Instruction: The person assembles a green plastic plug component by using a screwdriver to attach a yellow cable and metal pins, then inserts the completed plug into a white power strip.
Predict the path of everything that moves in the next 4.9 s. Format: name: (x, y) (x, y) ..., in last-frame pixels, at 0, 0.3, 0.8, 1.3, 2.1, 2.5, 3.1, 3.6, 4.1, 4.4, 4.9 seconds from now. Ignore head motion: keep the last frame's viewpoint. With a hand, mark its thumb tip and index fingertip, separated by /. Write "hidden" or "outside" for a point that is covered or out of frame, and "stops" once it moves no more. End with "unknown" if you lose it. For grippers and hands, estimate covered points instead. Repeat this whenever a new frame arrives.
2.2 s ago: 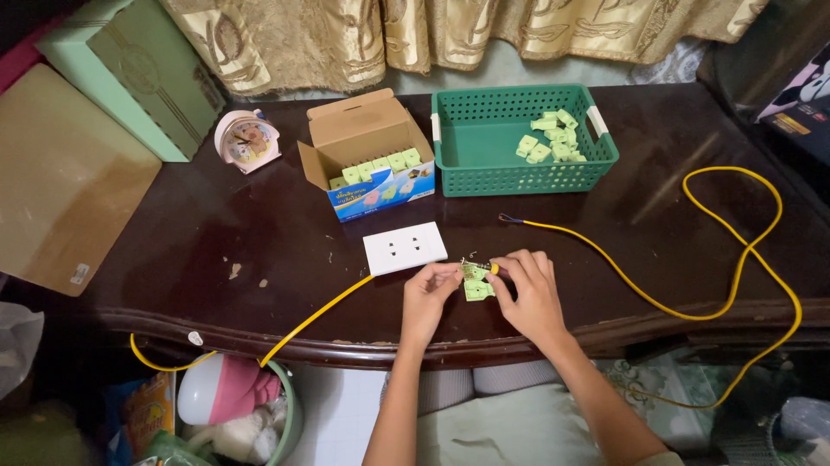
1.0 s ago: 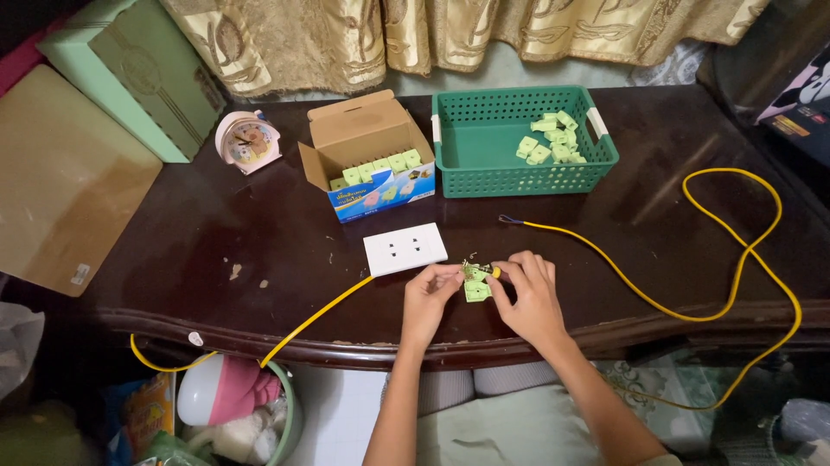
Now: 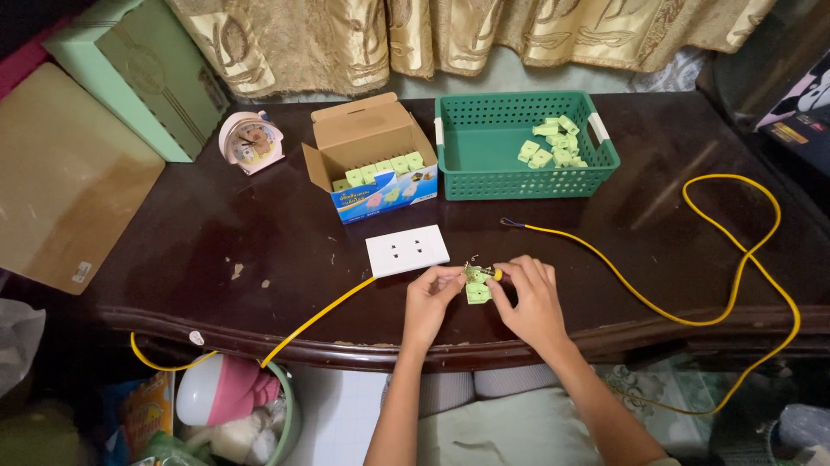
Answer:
small metal plug pin: (466, 267) (465, 267) (464, 267) (464, 267) (458, 263) (455, 274) (450, 272) hidden hidden hidden hidden
small metal plug pin: hidden hidden hidden hidden hidden (469, 277) (469, 277) (469, 277) (467, 276) (467, 261) (465, 257)
left hand: (466, 279)/(465, 270) (467, 278)/(465, 270) (466, 278)/(465, 270) (466, 279)/(464, 270) (458, 275)/(457, 267) (445, 277)/(448, 275) (439, 278)/(442, 277) (460, 282)/(457, 282) (459, 278)/(456, 282) (460, 266)/(461, 267) (460, 265)/(458, 258)

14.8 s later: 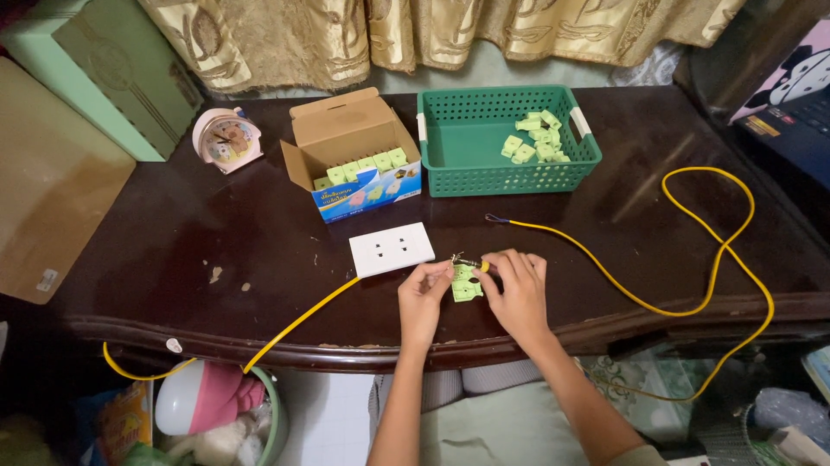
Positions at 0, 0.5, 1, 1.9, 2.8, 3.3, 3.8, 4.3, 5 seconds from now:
yellow and maroon screwdriver: (484, 265) (486, 266) (486, 266) (484, 268) (486, 266) (485, 267) (485, 264) (510, 243) (542, 215)
left hand: (455, 271)/(453, 261) (456, 272)/(456, 262) (456, 272)/(454, 263) (457, 272)/(456, 263) (455, 273)/(454, 263) (455, 272)/(454, 263) (452, 270)/(451, 259) (438, 265)/(436, 256) (439, 264)/(435, 256)
right hand: (474, 272)/(482, 261) (476, 272)/(487, 258) (478, 270)/(484, 261) (476, 274)/(486, 265) (477, 273)/(484, 262) (477, 274)/(488, 260) (477, 272)/(487, 263) (502, 245)/(516, 241) (529, 219)/(537, 204)

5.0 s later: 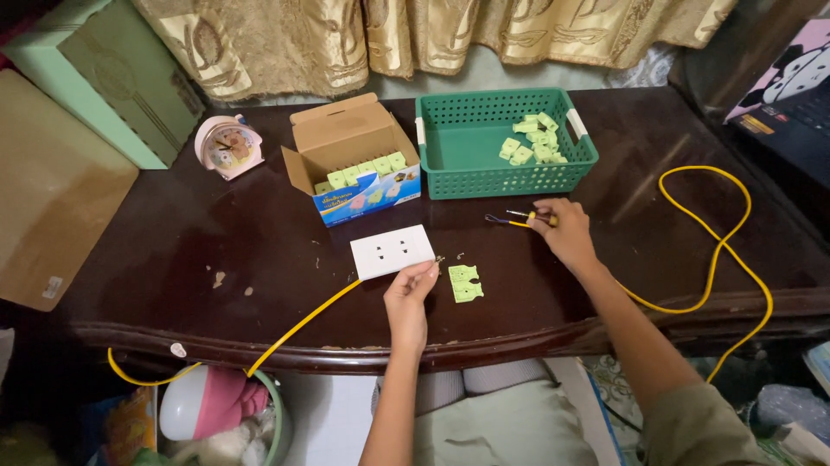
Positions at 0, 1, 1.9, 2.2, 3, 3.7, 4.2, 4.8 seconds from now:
small metal plug pin: hidden hidden (432, 276) (438, 275) (447, 282) (454, 274) stops
small metal plug pin: (438, 260) (443, 262) (441, 269) (446, 271) (449, 273) (453, 268) stops
left hand: (437, 268)/(434, 260) (438, 270)/(430, 253) (436, 282)/(426, 277) (431, 279)/(427, 284) (441, 280)/(435, 270) (443, 269)/(448, 271) stops
right hand: (527, 222)/(534, 207) (489, 263)/(488, 258) (500, 263)/(498, 263) (499, 267)/(497, 265) stops

